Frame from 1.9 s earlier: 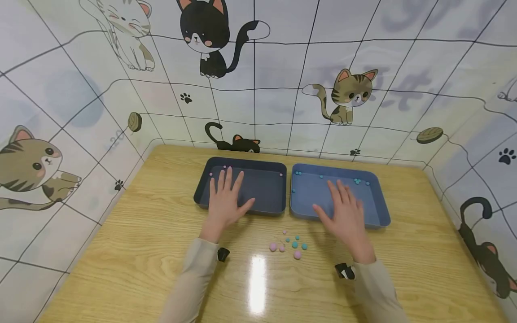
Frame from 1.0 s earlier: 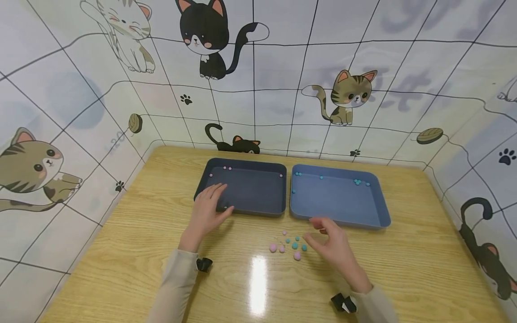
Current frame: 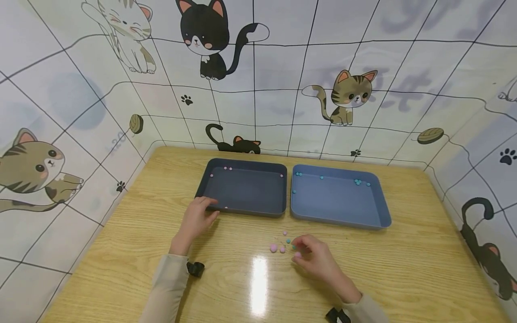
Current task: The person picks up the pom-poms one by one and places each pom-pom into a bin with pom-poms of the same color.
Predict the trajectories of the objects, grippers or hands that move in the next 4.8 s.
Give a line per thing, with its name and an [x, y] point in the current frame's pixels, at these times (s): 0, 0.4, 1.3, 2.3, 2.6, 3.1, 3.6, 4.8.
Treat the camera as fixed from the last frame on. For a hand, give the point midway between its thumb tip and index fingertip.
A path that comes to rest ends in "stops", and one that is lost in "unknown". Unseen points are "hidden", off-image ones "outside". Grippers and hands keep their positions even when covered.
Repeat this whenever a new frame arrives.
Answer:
large pink pom-pom: [297, 256] [297, 257] [295, 257] [287, 230] [284, 220] [280, 211] [275, 203] [265, 185]
right hand: [296, 253] [298, 256] [295, 258] [289, 231] [286, 221] [282, 212] [278, 202] [267, 184]

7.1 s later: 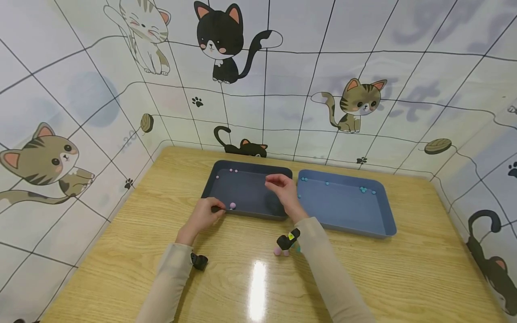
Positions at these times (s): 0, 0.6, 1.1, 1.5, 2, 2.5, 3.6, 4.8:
right hand: [269, 181] [273, 185] [275, 195] [276, 206] [279, 220] [280, 234] [276, 248] [274, 249]

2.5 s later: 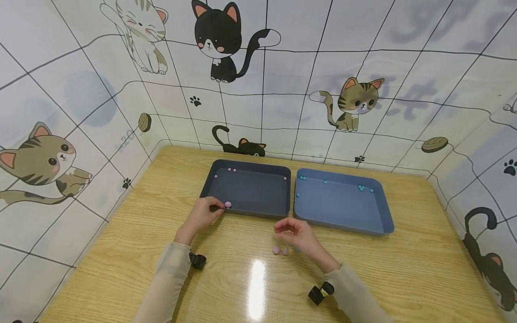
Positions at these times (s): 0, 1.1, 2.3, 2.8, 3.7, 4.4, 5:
large pink pom-pom: [276, 250] [276, 250] [274, 249] [274, 248] [272, 229] [273, 216] [274, 208]
right hand: [279, 232] [275, 247] [273, 248] [273, 248] [273, 228] [274, 214] [275, 206]

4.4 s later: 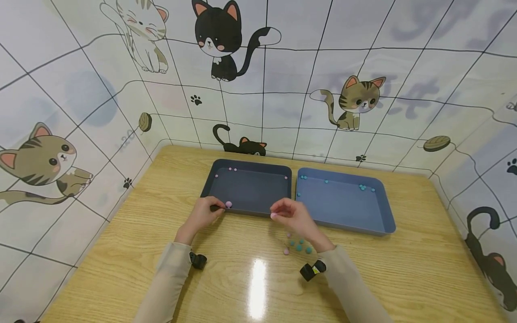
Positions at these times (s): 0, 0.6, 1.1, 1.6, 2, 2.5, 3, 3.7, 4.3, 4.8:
large pink pom-pom: [274, 216] [274, 208] [274, 199] [272, 195] [270, 192] [267, 189] [262, 185] [252, 200] stops
right hand: [275, 214] [276, 205] [275, 198] [274, 193] [271, 190] [269, 187] [265, 183] [265, 179] [271, 182] [274, 188]

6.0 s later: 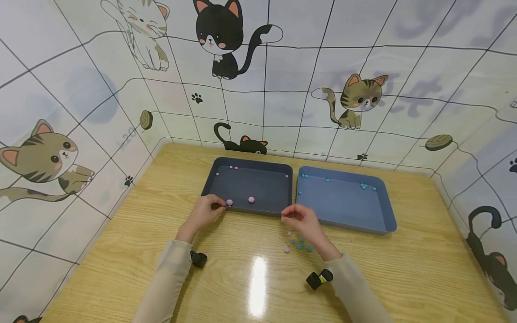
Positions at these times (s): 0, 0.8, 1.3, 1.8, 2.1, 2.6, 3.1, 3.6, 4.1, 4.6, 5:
medium pink pom-pom: [287, 249] [287, 249] [287, 249] [286, 250] [286, 249] [287, 243] [289, 229] [289, 214] [287, 202] [282, 192] [278, 187]
right hand: [285, 217] [288, 239] [287, 245] [286, 248] [286, 248] [287, 243] [290, 228] [291, 213] [289, 201] [284, 191] [280, 185]

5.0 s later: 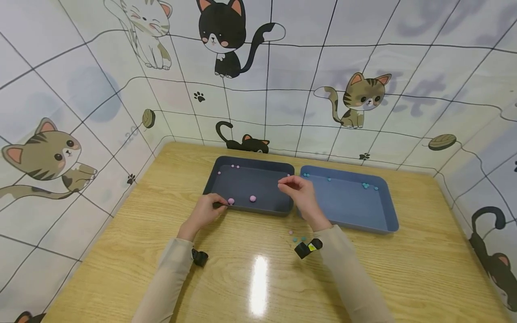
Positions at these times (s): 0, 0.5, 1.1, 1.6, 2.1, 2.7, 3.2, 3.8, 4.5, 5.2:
medium pink pom-pom: [280, 186] [277, 180] [274, 176] [261, 200] stops
right hand: [282, 184] [279, 178] [276, 174] [276, 174] [279, 178] [285, 187] [293, 196] [298, 209] [295, 222] [291, 228]

